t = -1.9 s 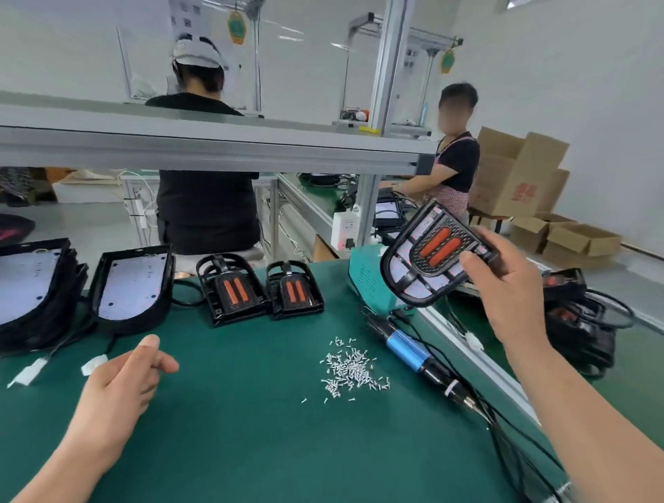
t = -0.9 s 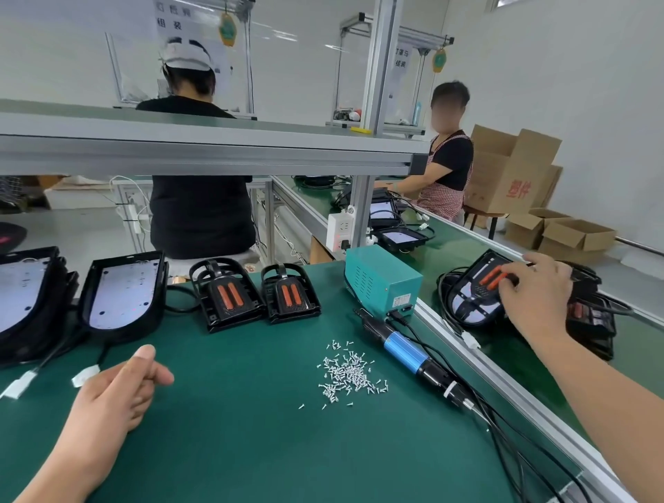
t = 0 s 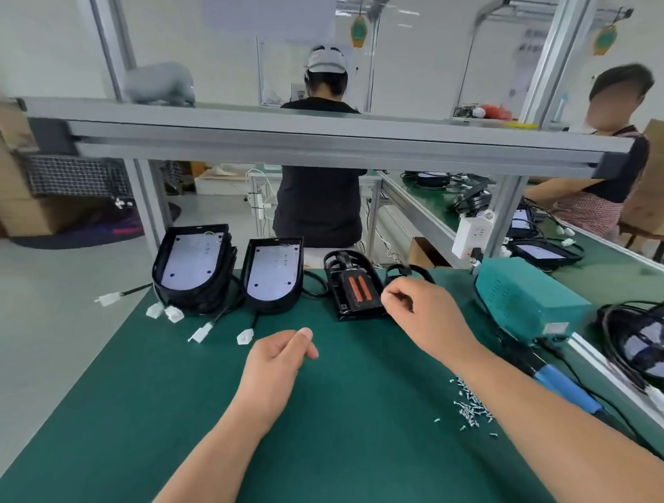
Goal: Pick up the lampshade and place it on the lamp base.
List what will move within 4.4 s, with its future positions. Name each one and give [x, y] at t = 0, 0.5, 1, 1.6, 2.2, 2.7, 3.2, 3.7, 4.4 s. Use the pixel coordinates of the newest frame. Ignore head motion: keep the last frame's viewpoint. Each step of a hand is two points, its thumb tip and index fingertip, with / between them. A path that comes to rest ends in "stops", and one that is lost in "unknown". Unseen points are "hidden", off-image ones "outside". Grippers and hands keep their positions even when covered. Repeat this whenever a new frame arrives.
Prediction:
black lamp base with white LED board: [273, 271] [273, 270] [283, 253] [410, 289] [352, 392] [340, 413] [349, 418] [350, 421] [343, 443]
black lampshade with orange strips: [356, 285] [356, 285] [356, 285] [356, 285] [356, 285] [356, 285] [352, 284] [350, 283] [367, 397]
left hand: [305, 330]/[309, 358] [291, 322]/[301, 349] [266, 331]/[274, 327] [277, 321]/[291, 331] [326, 357]/[326, 362] [318, 375]/[327, 365] [328, 376]/[329, 374] [325, 364]/[321, 381] [298, 322]/[321, 378]
right hand: [387, 297]/[385, 306] [294, 271]/[312, 276] [314, 260]/[322, 267] [409, 319]/[405, 322] [367, 430]/[377, 431] [407, 401]/[416, 418] [358, 286]/[370, 288] [351, 291]/[370, 286] [398, 420]/[373, 370]

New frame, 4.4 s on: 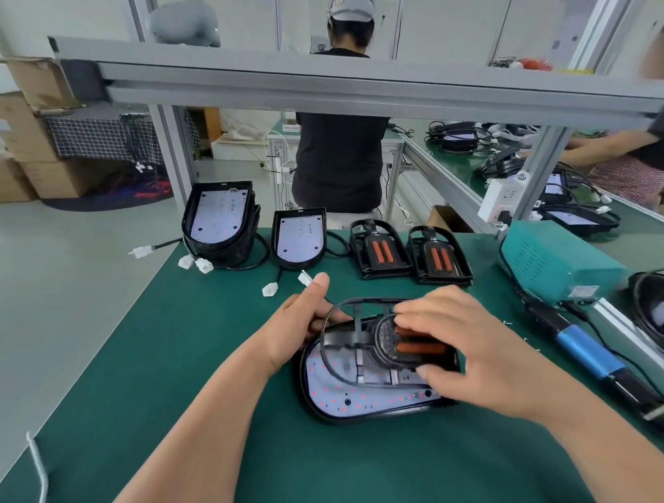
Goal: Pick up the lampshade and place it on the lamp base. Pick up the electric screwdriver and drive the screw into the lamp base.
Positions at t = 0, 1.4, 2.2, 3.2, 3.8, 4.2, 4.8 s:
black lamp base with white LED board: [368, 382] [402, 385] stops
black lampshade with orange strips: [392, 342] [409, 380] stops
blue and black electric screwdriver: [593, 356] [576, 331] [622, 327] [506, 272] [491, 269] [490, 268] [485, 266]
left hand: [325, 272]/[344, 327] [313, 311]/[329, 292] [318, 293]/[323, 294] [367, 321]/[377, 318] [375, 328]/[383, 321] stops
right hand: [420, 366]/[397, 319] [539, 329]/[553, 313] [606, 328]/[607, 317] [495, 237]/[495, 241] [475, 238]/[477, 243] [471, 238]/[474, 242] [469, 236]/[468, 242]

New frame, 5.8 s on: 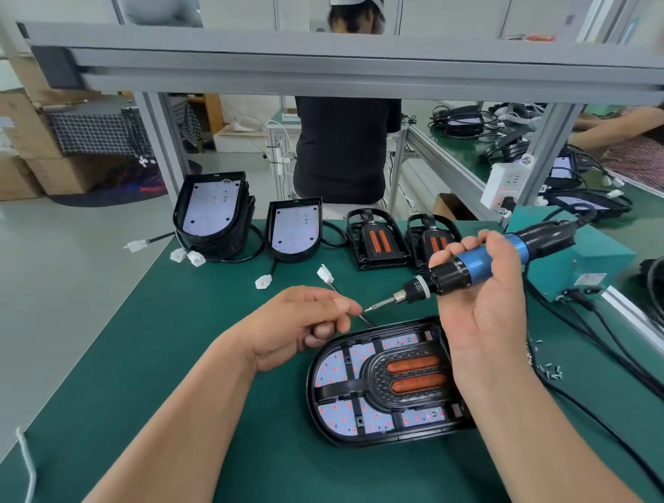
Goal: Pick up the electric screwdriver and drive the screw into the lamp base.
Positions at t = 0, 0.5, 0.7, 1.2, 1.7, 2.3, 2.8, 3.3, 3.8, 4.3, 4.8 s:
blue and black electric screwdriver: [486, 262] [463, 263] [453, 266] [442, 267] [401, 266] [454, 263] [486, 264] [479, 268] stops
small silver screw: [365, 311] [360, 348] [356, 351] [352, 356] [350, 354] [348, 356] hidden hidden hidden hidden hidden
small silver screw: hidden hidden hidden hidden hidden hidden hidden [335, 313] [351, 309] [357, 316] [358, 317]
left hand: [346, 308]/[357, 315] [343, 344]/[352, 340] [344, 343]/[354, 340] [346, 344]/[356, 341] [346, 340]/[350, 345] [346, 339]/[354, 339] [335, 307]/[347, 310] [336, 307]/[353, 314] [347, 312]/[351, 308] [351, 323]/[358, 315] [353, 326]/[358, 317]
right hand: [477, 233]/[476, 237] [428, 248]/[439, 229] [417, 253]/[430, 233] [389, 278]/[388, 267] [350, 285]/[356, 278] [416, 256]/[421, 225] [468, 241]/[471, 225] [461, 243]/[465, 230] [473, 235]/[478, 229] stops

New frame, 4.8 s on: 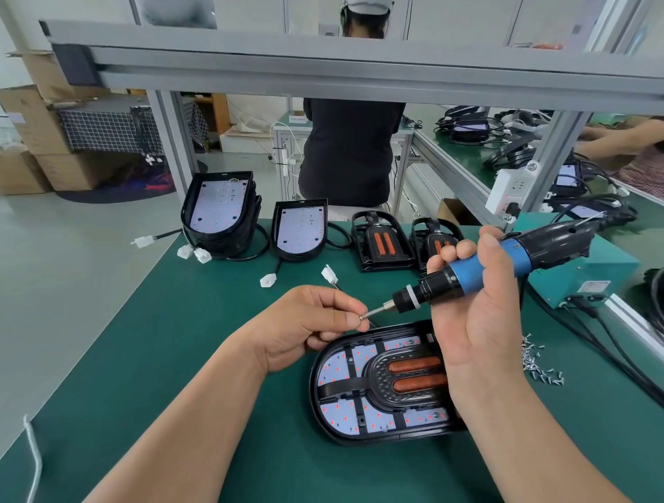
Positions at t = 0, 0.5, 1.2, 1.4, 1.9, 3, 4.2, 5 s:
black lamp base with white LED board: [388, 384] [388, 384] [388, 384] [388, 384] [385, 381] [378, 376] [382, 385] [379, 393]
blue and black electric screwdriver: [483, 270] [482, 266] [476, 267] [486, 267] [473, 274] [436, 292] [486, 271] [522, 274]
small silver screw: [361, 317] [362, 316] [359, 310] [361, 308] [367, 376] [355, 404] [345, 427] [345, 427]
left hand: [356, 326]/[362, 318] [354, 323]/[360, 314] [352, 316]/[358, 304] [344, 303]/[356, 303] [355, 347]/[360, 341] [351, 338]/[354, 335] [347, 346]/[353, 342] [338, 287]/[336, 299]
right hand: [474, 237]/[478, 234] [491, 232]/[477, 233] [472, 236]/[465, 240] [481, 234]/[475, 239] [452, 249]/[444, 235] [399, 295]/[385, 264] [452, 254]/[455, 234] [511, 244]/[513, 236]

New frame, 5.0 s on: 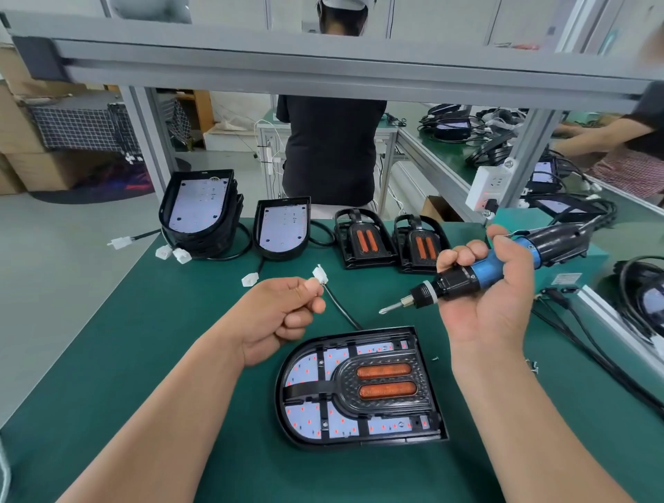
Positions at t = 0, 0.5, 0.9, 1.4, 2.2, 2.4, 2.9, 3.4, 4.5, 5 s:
blue and black electric screwdriver: [496, 268] [483, 265] [463, 264] [464, 263] [457, 264] [460, 266] [516, 255] [512, 249] [486, 249] [478, 249]
small silver screw: hidden [334, 302] [343, 310] [346, 311] [345, 312] [346, 311] [392, 315] [402, 336] [397, 343] [400, 347]
left hand: [319, 285]/[317, 296] [329, 309]/[336, 302] [338, 313]/[345, 307] [340, 318]/[346, 309] [339, 317]/[343, 305] [339, 317]/[347, 303] [348, 337]/[353, 330] [347, 337]/[352, 336] [358, 342]/[355, 344] [360, 346]/[356, 348]
right hand: [485, 240]/[487, 232] [468, 235]/[472, 231] [450, 232]/[453, 230] [450, 233]/[456, 230] [448, 234]/[448, 236] [457, 235]/[452, 238] [504, 224]/[503, 221] [485, 230]/[486, 215] [443, 243]/[446, 219] [432, 259]/[435, 238]

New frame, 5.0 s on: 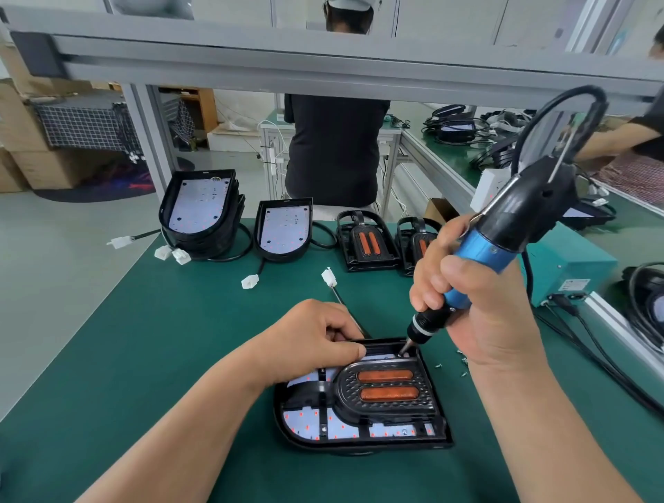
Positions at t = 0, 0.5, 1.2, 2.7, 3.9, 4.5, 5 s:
black lamp base with white LED board: [361, 395] [361, 405] [361, 405] [361, 405] [361, 405] [350, 379] [344, 368]
black lampshade with orange strips: [379, 386] [379, 386] [379, 386] [379, 386] [379, 386] [367, 374] [363, 362]
blue and black electric screwdriver: [486, 254] [533, 263] [509, 270] [476, 269] [491, 267] [545, 281] [543, 287]
small silver screw: hidden hidden hidden [352, 317] [366, 310] [410, 346] [409, 379]
left hand: [361, 352]/[357, 354] [341, 317]/[355, 327] [335, 296]/[332, 311] [346, 322]/[352, 315] [351, 332]/[350, 334] [342, 334]/[336, 337] [337, 326]/[330, 329]
right hand: [437, 264]/[440, 242] [515, 240]/[518, 224] [493, 241]/[498, 232] [467, 237]/[470, 234] [497, 230]/[484, 240] [541, 241]/[529, 242] [521, 264]/[515, 249]

